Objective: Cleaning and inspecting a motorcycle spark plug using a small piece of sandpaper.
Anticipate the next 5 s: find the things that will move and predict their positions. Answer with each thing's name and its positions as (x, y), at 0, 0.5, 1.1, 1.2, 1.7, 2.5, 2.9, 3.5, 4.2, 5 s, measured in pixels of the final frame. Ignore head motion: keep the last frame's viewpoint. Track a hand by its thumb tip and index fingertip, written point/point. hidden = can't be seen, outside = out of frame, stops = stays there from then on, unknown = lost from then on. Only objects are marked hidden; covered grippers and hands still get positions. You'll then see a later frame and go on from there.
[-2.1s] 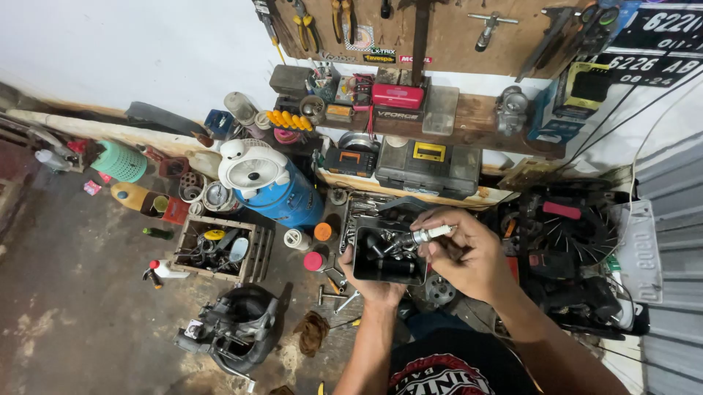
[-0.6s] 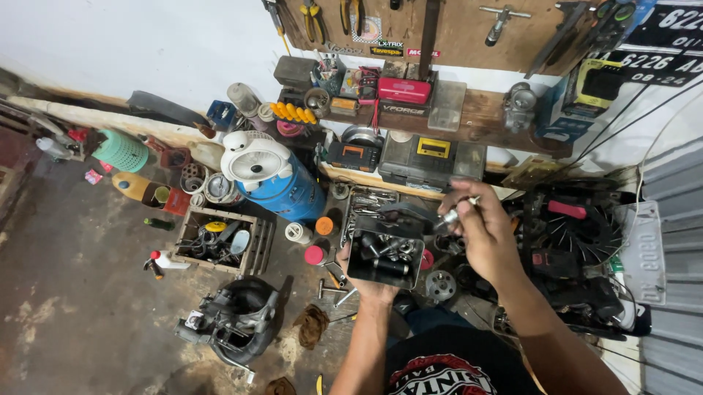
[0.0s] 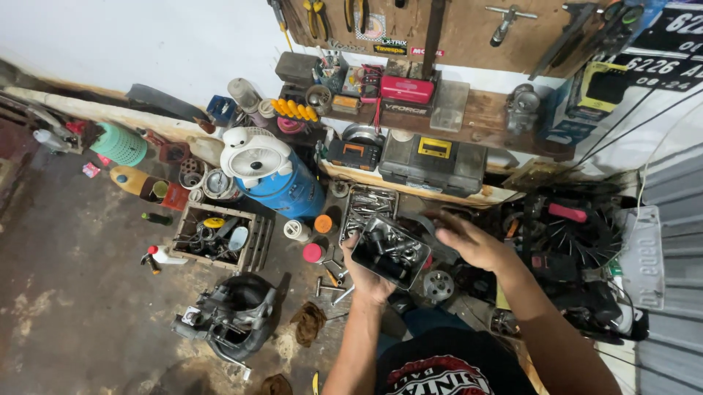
dark tin box with hinged lid: (390, 252) (401, 238) (404, 236) (402, 236) (396, 235) (393, 237) (410, 218) (468, 158) (473, 113) (474, 123)
left hand: (354, 232)/(381, 230) (358, 227)/(387, 221) (362, 225)/(391, 221) (355, 225)/(391, 220) (385, 235)/(366, 226) (368, 217)/(359, 213) (386, 188)/(371, 196) (411, 187)/(409, 184) (408, 181)/(414, 178) (394, 229)/(383, 210)
right hand: (431, 227)/(422, 211) (412, 262)/(420, 216) (407, 259)/(421, 213) (407, 259)/(420, 213) (394, 261)/(413, 223) (411, 237)/(407, 225) (429, 224)/(421, 213) (479, 166)/(472, 182) (479, 121)/(477, 127) (418, 189)/(404, 190)

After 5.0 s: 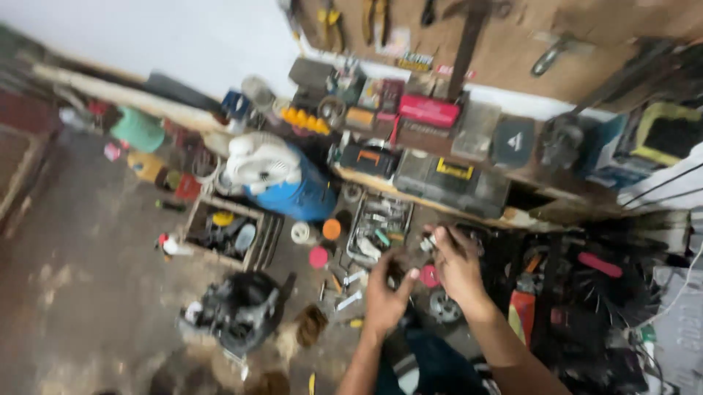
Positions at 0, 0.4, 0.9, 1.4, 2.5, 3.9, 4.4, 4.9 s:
spark plug: (429, 242) (388, 308) (367, 337) (323, 368) outside outside (228, 384) (235, 392)
left hand: (415, 275)/(405, 253) (385, 328)/(373, 309) (362, 357)/(350, 340) (314, 387)/(306, 369) outside outside (227, 393)/(228, 383) outside/(234, 387)
right hand: (443, 233)/(428, 231) (413, 302)/(399, 293) (387, 328)/(379, 324) (345, 360)/(341, 354) outside (296, 320)/(292, 317) (312, 318)/(316, 317) (309, 354)/(299, 342)

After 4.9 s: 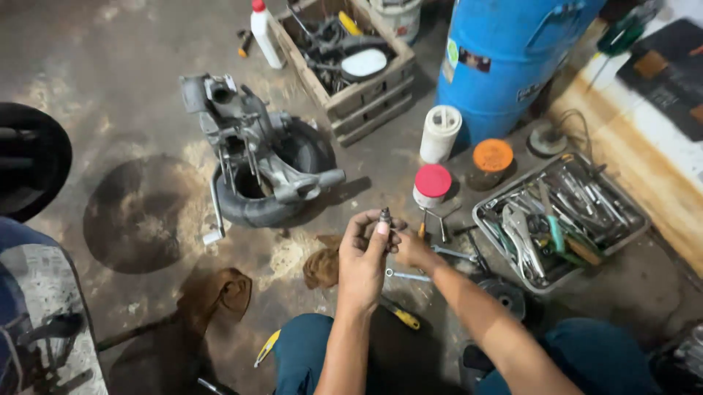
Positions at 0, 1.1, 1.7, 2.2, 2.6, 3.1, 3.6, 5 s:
spark plug: (386, 218) (408, 226) (406, 230) (396, 238) (395, 241) (394, 245) stops
small piece of sandpaper: hidden (421, 217) (417, 224) (411, 226) (410, 219) (403, 232) (403, 235) (408, 237)
left hand: (383, 225)/(382, 213) (410, 235)/(403, 223) (407, 240)/(398, 228) (404, 244)/(397, 231) (402, 246)/(394, 234) (402, 250)/(395, 238) (402, 251)/(394, 239) (404, 256)/(399, 242)
right hand: (392, 256)/(386, 240) (423, 224)/(421, 214) (418, 235)/(419, 225) (418, 234)/(416, 227) (422, 230)/(426, 231) (420, 248)/(417, 251) (416, 252)/(416, 255) (422, 255)/(425, 257)

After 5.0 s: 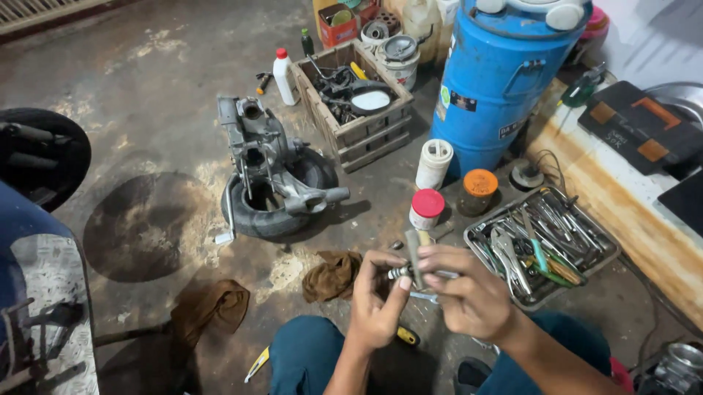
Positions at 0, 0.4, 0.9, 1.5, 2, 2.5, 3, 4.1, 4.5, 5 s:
small piece of sandpaper: (415, 256) (424, 242) (430, 243) (424, 243) (429, 239) (434, 239) (433, 251) (432, 255) (448, 244) (431, 247)
left hand: (405, 284)/(402, 265) (405, 285)/(402, 269) (405, 285)/(402, 267) (406, 286)/(404, 269) (400, 270)/(404, 258) (402, 277)/(401, 257) (414, 278)/(410, 264) (412, 278)/(410, 266) (412, 280)/(412, 267) (406, 273)/(406, 263)
right hand: (427, 284)/(431, 283) (434, 272)/(436, 267) (439, 273)/(446, 271) (433, 267)/(437, 266) (436, 263)/(444, 267) (439, 257)/(449, 256) (441, 258)/(438, 229) (437, 270)/(434, 252) (448, 256)/(445, 235) (441, 263)/(436, 251)

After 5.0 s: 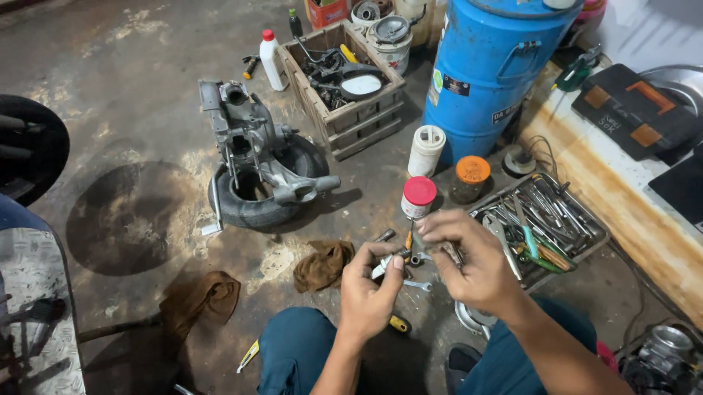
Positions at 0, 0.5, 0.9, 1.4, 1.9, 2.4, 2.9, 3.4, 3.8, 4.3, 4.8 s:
small piece of sandpaper: (424, 237) (411, 244) (410, 250) (417, 241) (423, 236) (426, 243) (428, 240) (424, 247) (425, 235) (425, 248) (420, 246)
left hand: (398, 264)/(398, 254) (399, 266)/(397, 254) (395, 265)/(395, 253) (396, 267)/(395, 255) (400, 268)/(399, 256) (398, 263)/(396, 250) (391, 257)/(388, 236) (403, 257)/(400, 242) (391, 261)/(388, 237) (401, 265)/(394, 251) (403, 266)/(395, 252)
right hand: (434, 254)/(430, 241) (423, 257)/(414, 251) (416, 266)/(413, 260) (433, 250)/(418, 241) (427, 248)/(420, 239) (422, 262)/(443, 232) (423, 253)/(434, 238) (426, 259)/(429, 245) (424, 250)/(425, 228) (419, 255)/(419, 235) (421, 248)/(420, 239)

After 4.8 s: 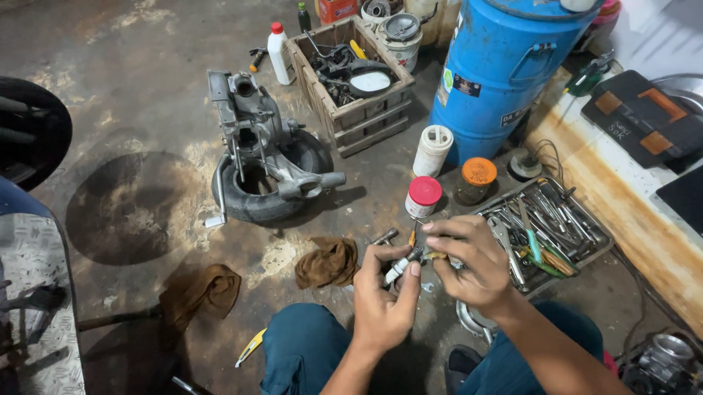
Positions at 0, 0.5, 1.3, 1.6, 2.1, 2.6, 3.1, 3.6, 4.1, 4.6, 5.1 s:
small piece of sandpaper: (432, 250) (432, 245) (431, 244) (432, 242) (439, 233) (441, 236) (441, 234) (439, 233) (457, 233) (437, 246) (433, 240)
right hand: (432, 252)/(432, 244) (429, 254)/(430, 244) (433, 256)/(427, 246) (429, 253)/(427, 248) (433, 245)/(428, 235) (438, 251)/(430, 237) (441, 248)/(432, 234) (436, 247)/(429, 233) (449, 248)/(456, 228) (438, 268)/(434, 233) (434, 263)/(432, 236)

